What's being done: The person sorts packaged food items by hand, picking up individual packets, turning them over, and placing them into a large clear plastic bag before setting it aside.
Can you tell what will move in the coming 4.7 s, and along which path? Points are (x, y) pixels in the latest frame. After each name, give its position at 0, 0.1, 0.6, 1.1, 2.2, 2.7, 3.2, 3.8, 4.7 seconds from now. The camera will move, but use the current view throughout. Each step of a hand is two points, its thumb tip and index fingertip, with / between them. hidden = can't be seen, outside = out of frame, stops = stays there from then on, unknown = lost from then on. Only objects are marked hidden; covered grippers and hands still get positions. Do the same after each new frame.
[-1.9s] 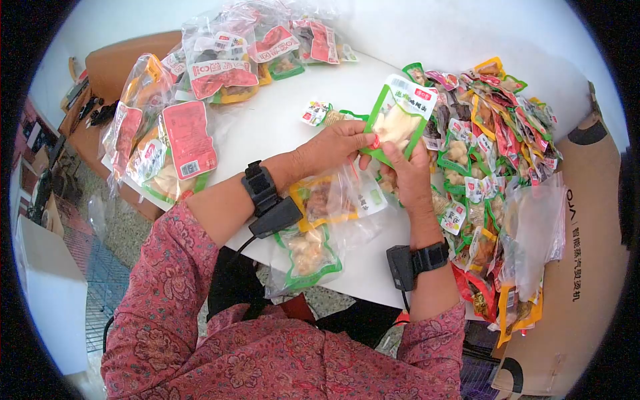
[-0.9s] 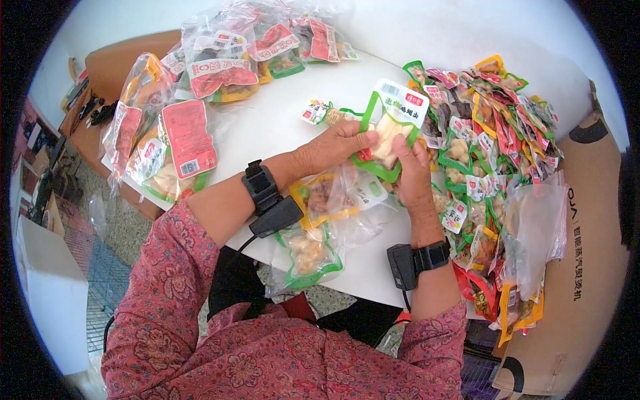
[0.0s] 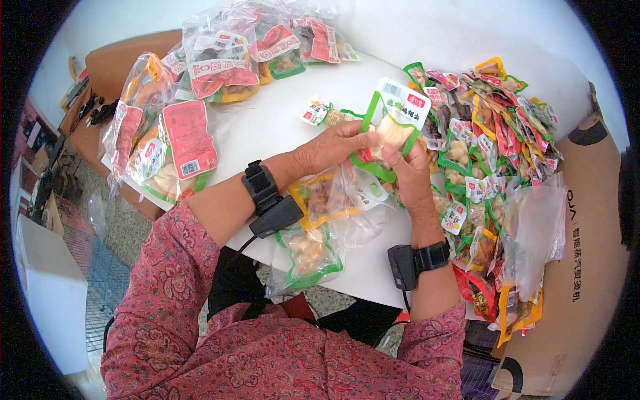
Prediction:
green-edged packet of pale food: (391, 130) (391, 130) (413, 124) (396, 114) (396, 123) (390, 145) (403, 147) (347, 199) (337, 223)
left hand: (377, 134)/(383, 140) (381, 146)/(385, 144) (382, 144)/(381, 118) (378, 135)/(379, 145) (375, 127)/(376, 133) (376, 154)/(374, 140) (364, 163)/(372, 150) (375, 140)/(371, 143) (369, 167)/(367, 163)
right hand: (393, 142)/(386, 131) (387, 145)/(384, 133) (406, 137)/(412, 124) (417, 134)/(415, 130) (420, 136)/(413, 136) (440, 127)/(427, 122) (435, 139)/(439, 127) (384, 157)/(375, 147) (425, 143)/(433, 131)

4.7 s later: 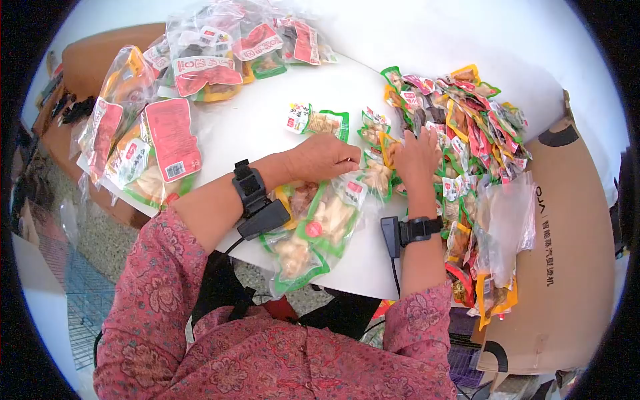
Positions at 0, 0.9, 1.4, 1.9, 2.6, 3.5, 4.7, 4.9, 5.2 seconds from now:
clear plastic bag with packets: (316, 228) (310, 224) (305, 229) (307, 232) (308, 234) (307, 235) (304, 234) (309, 236) (308, 238)
clear packet of dark duck leg: (418, 122) (361, 139) (363, 147) (365, 139) (370, 162) (372, 164) (369, 167) (387, 159) (386, 143)
left hand: (353, 168)/(350, 165) (354, 113)/(362, 127) (356, 120)/(361, 122) (360, 129)/(355, 143) (370, 146)/(363, 160) (367, 155)/(366, 163) (361, 140)/(359, 146) (371, 171)/(366, 173) (368, 176)/(366, 176)
right hand: (402, 145)/(410, 134) (394, 140)/(383, 140) (378, 144)/(356, 141) (370, 143)/(388, 124) (383, 143)/(379, 134) (387, 142)/(377, 131) (381, 142)/(374, 132) (409, 140)/(402, 134) (404, 137)/(398, 131)

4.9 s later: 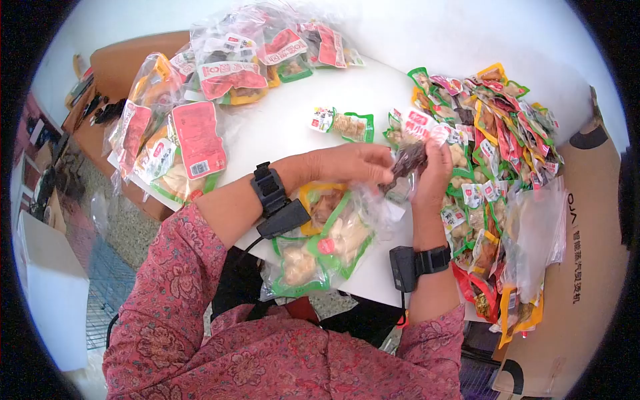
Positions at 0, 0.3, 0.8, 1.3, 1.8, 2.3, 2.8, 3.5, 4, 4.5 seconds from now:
clear packet of dark duck leg: (409, 160) (408, 144) (402, 132) (411, 131) (414, 133) (413, 133) (402, 134) (411, 137) stops
left hand: (391, 172)/(388, 175) (389, 178)/(388, 178) (379, 147)/(378, 158) (381, 162)/(388, 168) (387, 146)/(388, 167) (383, 157)/(381, 171) (383, 151)/(380, 164) (388, 154)/(387, 161) (378, 143)/(373, 167) (378, 129)/(380, 150)
right hand: (433, 140)/(425, 135) (426, 138)/(422, 131) (408, 141)/(402, 129) (417, 141)/(414, 130) (422, 140)/(418, 132) (421, 142)/(419, 136) (409, 145)/(408, 137) (423, 136)/(416, 136) (436, 141)/(422, 116) (433, 138)/(429, 128)

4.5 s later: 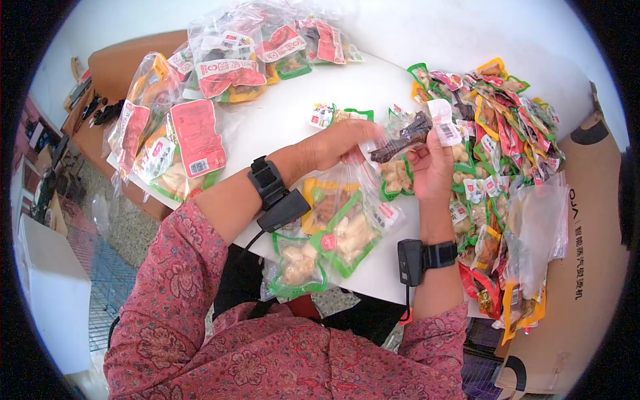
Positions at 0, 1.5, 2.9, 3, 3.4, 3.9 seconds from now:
green-edged packet of pale food: (352, 231) (349, 220) (350, 211) stops
clear plastic bag with packets: (328, 229) (328, 223) (327, 220) (328, 220) (333, 214) (333, 215)
clear packet of dark duck leg: (408, 135) (310, 212) (310, 215) (311, 215) (316, 208) (315, 207)
left hand: (378, 124)/(381, 146) (380, 144)/(373, 150) (355, 155)/(348, 163) (355, 157)/(347, 164) (378, 130)/(373, 141) (376, 150)/(371, 157)
right hand: (434, 133)/(430, 123) (376, 151)/(365, 158) (402, 144)/(399, 140) (402, 145)/(399, 141) (399, 147)/(397, 145) (395, 149)/(393, 147)

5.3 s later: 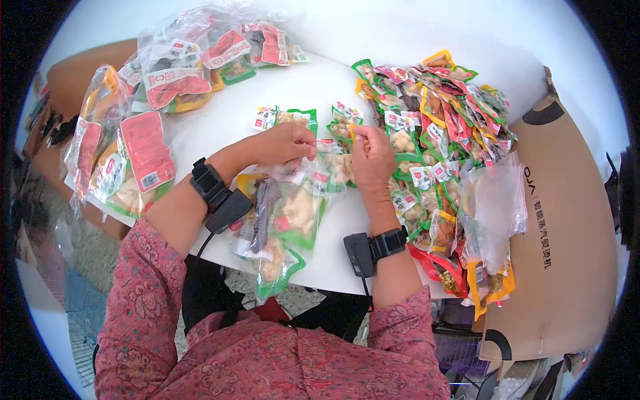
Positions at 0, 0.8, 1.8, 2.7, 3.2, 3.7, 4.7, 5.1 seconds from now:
clear plastic bag with packets: (284, 216) (284, 216) (286, 217) (285, 223) (286, 221) (286, 231) (285, 228) (283, 226)
pink and white snack packet: (393, 73) (393, 73) (391, 75) (343, 159) (337, 140) (333, 143) (327, 146) (323, 148)
left hand: (313, 153)/(308, 159) (312, 155)/(306, 160) (317, 134)/(311, 155) (314, 128)/(318, 138) (320, 123)/(322, 132) (323, 136)/(330, 138) (315, 122)/(315, 137) (320, 125)/(325, 130)
right hand: (360, 139)/(360, 133) (346, 140)/(345, 137) (397, 74)/(400, 74) (378, 121)/(364, 130) (356, 128)/(349, 116) (355, 128)/(346, 121) (338, 133)/(333, 120) (339, 132)/(330, 123)

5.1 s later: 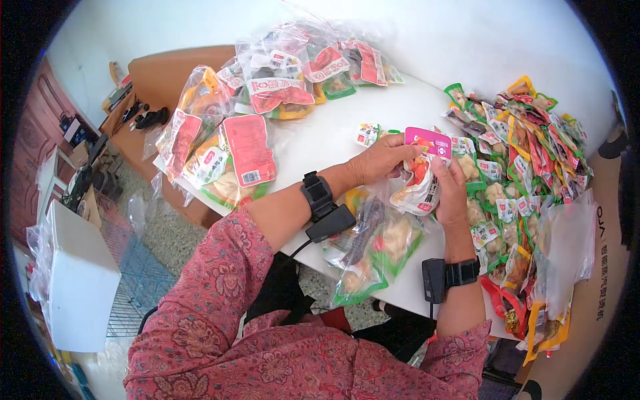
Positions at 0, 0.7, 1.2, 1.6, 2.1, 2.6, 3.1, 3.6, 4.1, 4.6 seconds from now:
pink and white snack packet: (421, 171) (435, 162) (442, 161) (441, 161) (443, 163) (447, 162) (443, 151) (437, 154) (436, 154) (439, 147)
left hand: (420, 148)/(424, 154) (427, 155)/(431, 157) (423, 177)/(431, 166) (423, 178)/(430, 169) (425, 166)/(426, 166) (421, 154)/(423, 165) (410, 153)/(418, 170) (419, 144)/(432, 169) (412, 184)/(419, 183) (416, 175)/(427, 175)
right hand: (437, 157)/(429, 147) (456, 154)/(448, 145) (468, 155)/(455, 150) (468, 155)/(457, 151) (458, 155)/(453, 149) (474, 154)/(458, 145) (459, 155)/(455, 144) (466, 156)/(459, 157) (469, 158)/(462, 155) (472, 160)/(466, 153)

